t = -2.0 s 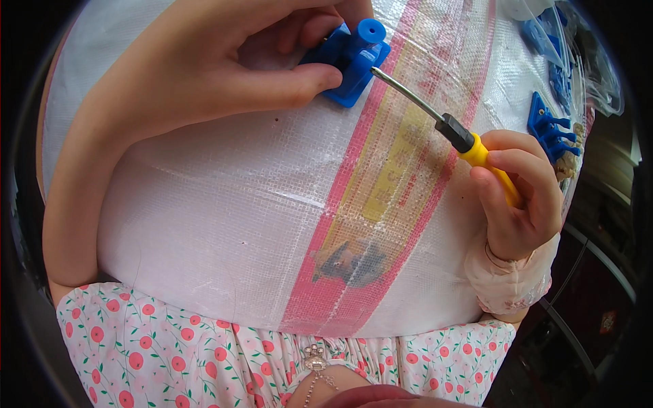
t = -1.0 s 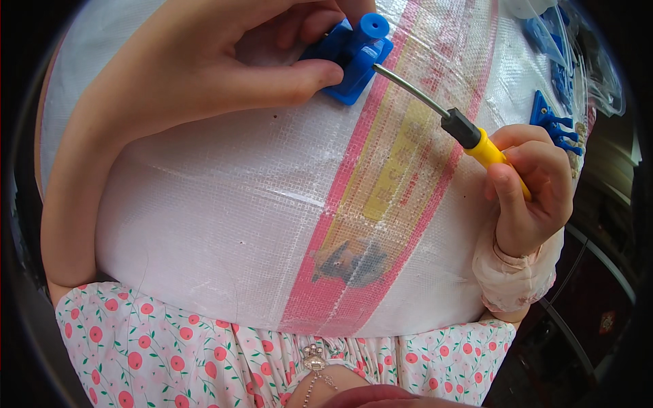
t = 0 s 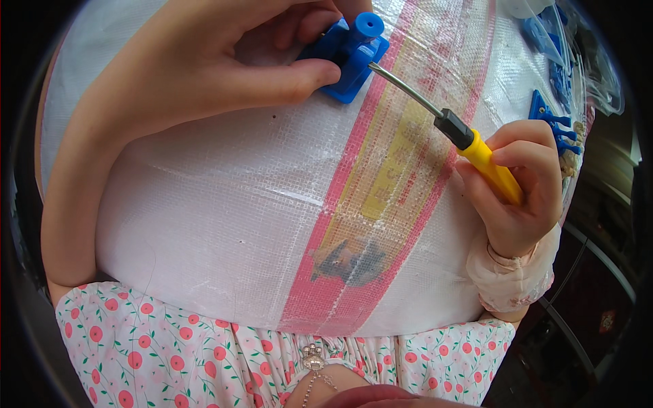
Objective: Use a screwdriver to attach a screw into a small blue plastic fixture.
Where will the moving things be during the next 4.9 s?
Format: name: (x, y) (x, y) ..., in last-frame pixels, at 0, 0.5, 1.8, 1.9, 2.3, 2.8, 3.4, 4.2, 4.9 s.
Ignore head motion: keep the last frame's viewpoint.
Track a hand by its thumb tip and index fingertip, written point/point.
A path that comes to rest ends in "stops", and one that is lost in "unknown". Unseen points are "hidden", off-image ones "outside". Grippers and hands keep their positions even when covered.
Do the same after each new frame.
right hand: (460, 168)/(496, 149) (467, 169)/(507, 146) (473, 170)/(496, 140) (469, 177)/(495, 142) (464, 169)/(492, 137) (475, 170)/(499, 134) (481, 163)/(504, 144) (464, 168)/(501, 149) (501, 154)/(500, 135)

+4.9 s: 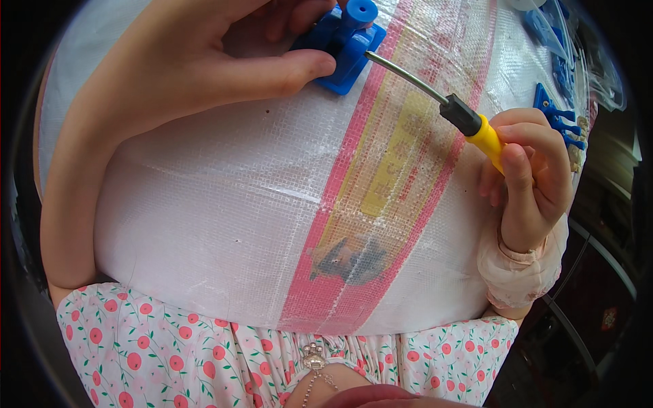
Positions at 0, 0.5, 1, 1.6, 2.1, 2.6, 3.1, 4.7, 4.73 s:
small blue plastic fixture: (344, 46) (350, 56) (334, 56) (339, 58) (342, 57) (340, 56) (344, 53) stops
left hand: (313, 83)/(344, 37) (322, 99)/(342, 49) (315, 113)/(321, 56) (313, 105)/(324, 53) (313, 106)/(330, 54) (310, 102)/(328, 50) (321, 103)/(335, 49) (323, 108)/(337, 54) (326, 110)/(340, 55)
right hand: (503, 147)/(501, 127) (507, 145)/(504, 130) (493, 170)/(508, 128) (516, 140)/(512, 123) (493, 158)/(520, 127) (506, 156)/(527, 129) (491, 162)/(523, 147) (491, 158)/(510, 126) (488, 157)/(506, 125)

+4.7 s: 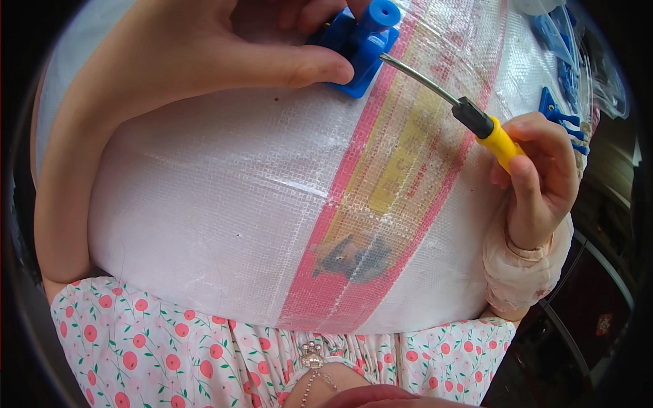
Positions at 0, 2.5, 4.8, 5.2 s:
right hand: (494, 159)/(514, 127) (506, 151)/(520, 128) (500, 158)/(519, 131) (477, 172)/(507, 140)

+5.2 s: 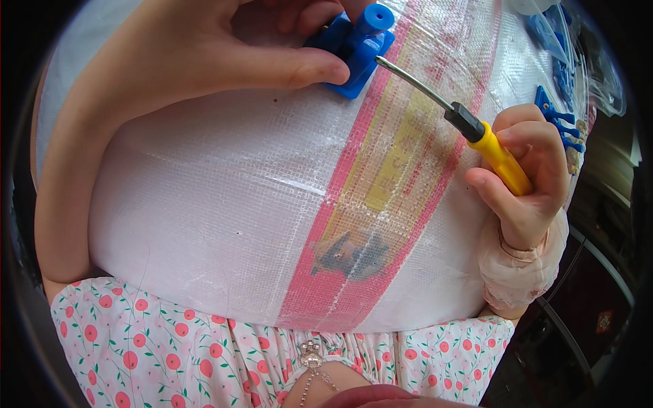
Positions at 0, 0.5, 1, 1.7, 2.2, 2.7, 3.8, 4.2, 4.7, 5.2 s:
left hand: (331, 98)/(345, 47) (331, 97)/(341, 50) (331, 95)/(348, 47) (330, 96)/(342, 49) (329, 92)/(343, 46) (333, 94)/(339, 49) (330, 92)/(343, 45) (332, 96)/(338, 48) (334, 94)/(339, 50) (336, 96)/(323, 51)
right hand: (472, 171)/(501, 140) (474, 163)/(512, 137) (490, 171)/(539, 114) (486, 159)/(516, 117) (468, 161)/(495, 138) (471, 159)/(506, 139) (476, 167)/(503, 148) (474, 163)/(502, 146) (470, 172)/(498, 148) (477, 166)/(505, 142)

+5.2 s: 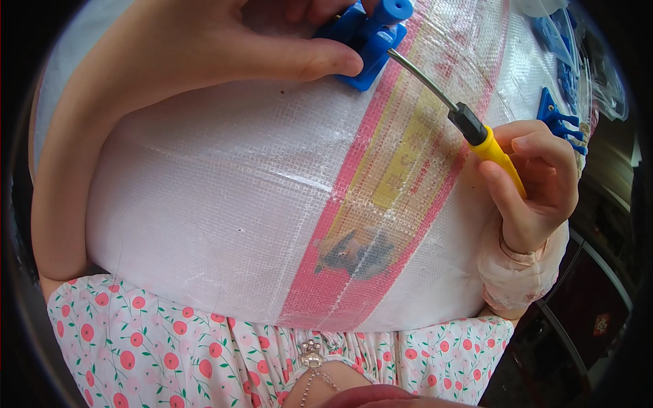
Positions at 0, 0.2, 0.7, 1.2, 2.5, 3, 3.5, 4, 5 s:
small blue plastic fixture: (367, 41) (368, 41) (369, 44) (370, 45) (355, 49) (357, 51) (349, 51) (353, 50) (359, 48)
left hand: (343, 90)/(331, 43) (355, 95)/(346, 49) (346, 92)/(347, 45) (343, 91)/(351, 46) (321, 72)/(351, 35) (323, 75)/(356, 37) (319, 78)/(347, 33) (321, 72)/(351, 30) (325, 71)/(356, 30)
right hand: (483, 166)/(512, 143) (483, 161)/(506, 138) (478, 159)/(503, 145) (477, 163)/(508, 117) (473, 165)/(500, 141) (462, 160)/(496, 136) (470, 166)/(501, 135) (465, 159)/(497, 132) (465, 160)/(500, 132)

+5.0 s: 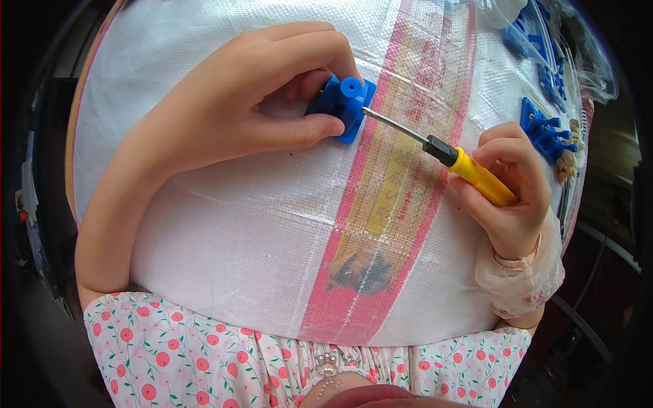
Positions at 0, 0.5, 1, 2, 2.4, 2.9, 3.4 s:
right hand: (450, 183)/(474, 153) (463, 180)/(486, 147) (462, 182)/(495, 153) (470, 179)/(518, 137) (487, 164)/(501, 143) (483, 182)/(494, 145) (496, 159)/(488, 138)

